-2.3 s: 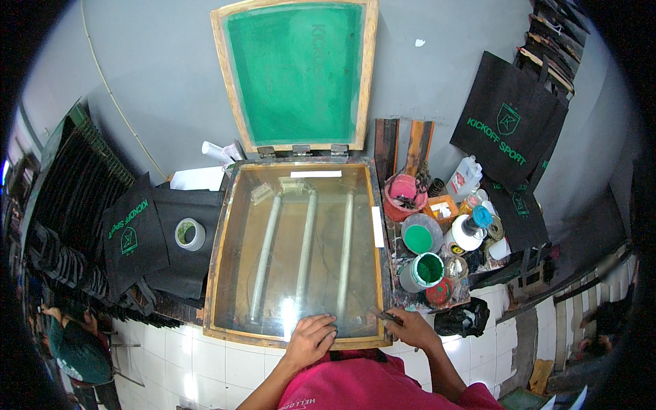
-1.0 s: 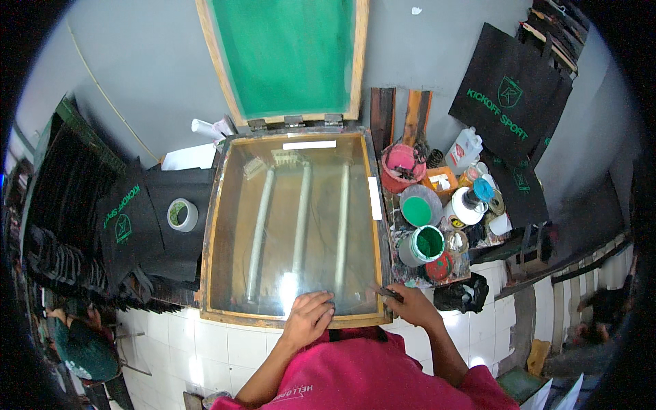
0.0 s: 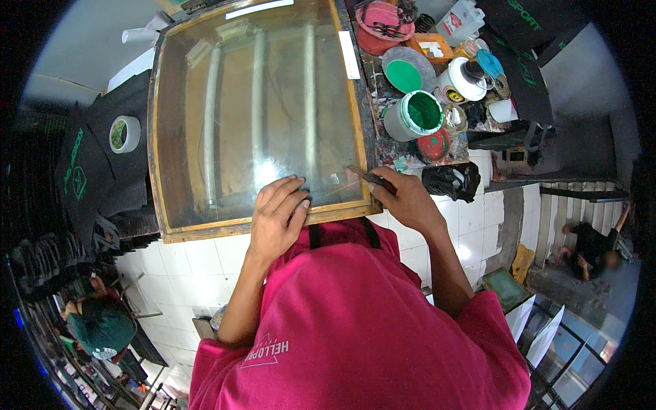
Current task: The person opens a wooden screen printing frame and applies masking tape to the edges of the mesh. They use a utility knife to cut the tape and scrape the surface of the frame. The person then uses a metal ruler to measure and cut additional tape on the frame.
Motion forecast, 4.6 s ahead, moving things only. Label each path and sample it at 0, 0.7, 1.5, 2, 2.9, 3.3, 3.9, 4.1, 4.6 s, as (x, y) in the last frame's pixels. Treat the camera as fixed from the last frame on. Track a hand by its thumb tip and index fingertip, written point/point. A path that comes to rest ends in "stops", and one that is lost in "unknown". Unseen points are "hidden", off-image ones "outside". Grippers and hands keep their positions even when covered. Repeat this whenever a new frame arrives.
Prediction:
red utility knife: (376, 180) (374, 180) (376, 181) (350, 198) (340, 204) (339, 203) (365, 200) (373, 216) (396, 205)
left hand: (304, 204)/(305, 195) (303, 201)/(306, 191) (305, 196)/(306, 187) (306, 195)/(310, 183) (306, 194)/(321, 179) (307, 193)/(322, 179) (189, 223)/(188, 213) (180, 232)/(186, 233) (205, 208)/(208, 208)
right hand: (376, 189)/(374, 177) (376, 189)/(375, 181) (374, 189)/(375, 175) (345, 206)/(350, 190) (335, 213)/(344, 198) (335, 213)/(344, 197) (358, 204)/(364, 193) (374, 195)/(379, 186) (392, 188)/(401, 173)

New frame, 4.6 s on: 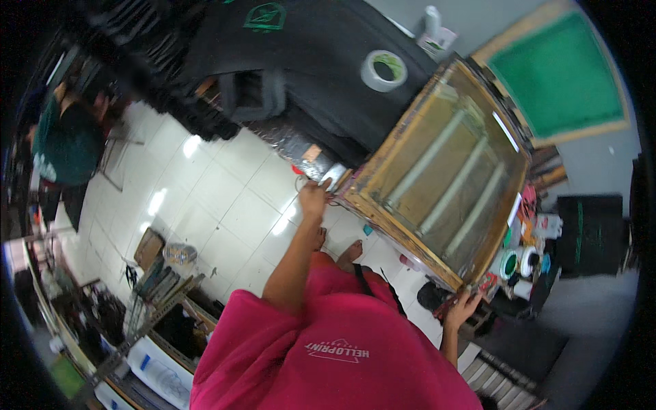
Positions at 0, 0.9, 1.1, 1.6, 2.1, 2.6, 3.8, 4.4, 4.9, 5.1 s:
red utility knife: (457, 299) (445, 297) (436, 304) (437, 301) (430, 305) (421, 321) (421, 323) (432, 321) (457, 277) (456, 276)
metal ruler: (332, 176) (453, 247) (456, 259) (458, 258) (448, 261) (451, 266) (445, 263) (453, 267) stops
left hand: (327, 181)/(324, 182) (397, 297)/(401, 290) (411, 299)/(412, 293) (416, 295)/(409, 299) (454, 264)/(461, 253) (442, 270)/(461, 245) (439, 273)/(458, 254) stops
right hand: (466, 289)/(472, 285) (434, 292)/(431, 299) (430, 298)/(428, 292) (428, 300)/(427, 294) (423, 305)/(421, 299) (416, 314)/(416, 309) (414, 316)/(415, 312) (428, 315)/(433, 305) (452, 283)/(463, 271) (452, 281)/(461, 269)

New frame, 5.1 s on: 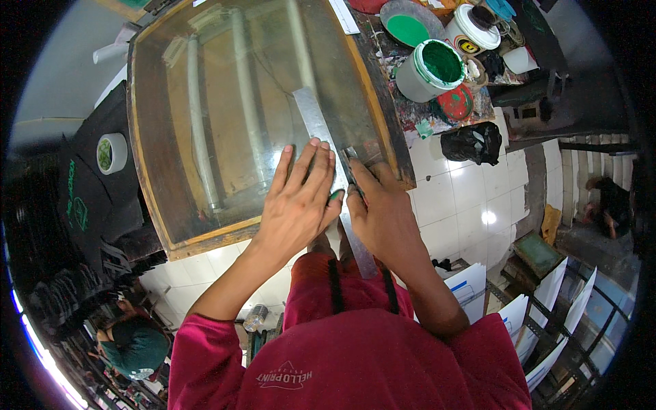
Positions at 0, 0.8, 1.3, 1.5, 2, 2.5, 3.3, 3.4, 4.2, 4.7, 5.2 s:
red utility knife: (353, 182) (349, 197) (385, 214) (376, 211) (365, 206) (363, 198) stops
metal ruler: (337, 181) (336, 181) (328, 185) (314, 180) (286, 163) stops
left hand: (336, 197)/(331, 156) (337, 200)/(328, 159) (326, 199)/(317, 159) (311, 194)/(299, 153) (302, 182)/(303, 150) (322, 186)/(326, 161) (326, 192)/(328, 168) (327, 193)/(329, 168) (328, 196)/(338, 166) (323, 195)/(327, 165) unknown
right hand: (351, 196)/(356, 162) (347, 211)/(350, 177) (376, 221)/(378, 195) (370, 218)/(372, 191) (358, 206)/(364, 183) stops

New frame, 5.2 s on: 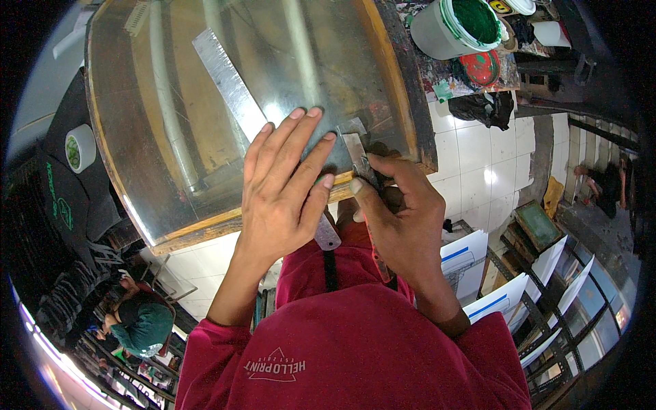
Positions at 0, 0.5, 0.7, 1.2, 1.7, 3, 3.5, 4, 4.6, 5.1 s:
red utility knife: (367, 179) (366, 178) (366, 179) (363, 180) (362, 183) (171, 172) outside hidden hidden hidden
metal ruler: (268, 139) (268, 139) (268, 139) (268, 139) (268, 139) (268, 139) (184, 91) (141, 95) (165, 97) (165, 97)
right hand: (364, 185)/(369, 160) (363, 185)/(368, 161) (362, 186)/(367, 161) (358, 192)/(365, 165) (359, 193)/(367, 165) (150, 150)/(160, 83) outside unknown

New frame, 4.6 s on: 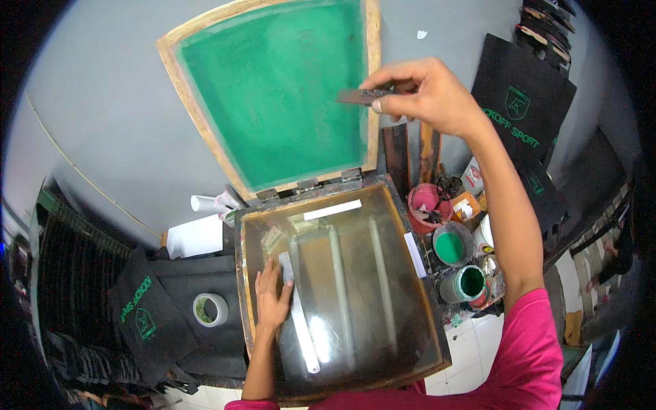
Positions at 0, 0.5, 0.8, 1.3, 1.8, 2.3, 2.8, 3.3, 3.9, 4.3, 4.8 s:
red utility knife: (377, 96) (344, 37) (338, 33) (334, 22) (340, 24) (360, 158) (393, 271) (397, 289) stops
left hand: (289, 283)/(279, 266) (289, 284)/(281, 271) (290, 287)/(283, 274) (280, 260)/(273, 242) (286, 173)/(285, 148) (303, 160)/(307, 152) (336, 263)/(338, 250) (354, 281)/(355, 272) (352, 279)/(351, 272) (350, 280)/(351, 276) (340, 279)/(345, 278)
right hand: (379, 106)/(366, 90) (348, 44)/(340, 34) (343, 39)/(336, 30) (338, 27)/(332, 17) (343, 30)/(343, 23) (356, 152)/(359, 141) (386, 276)/(391, 260) (395, 295)/(400, 279) stops

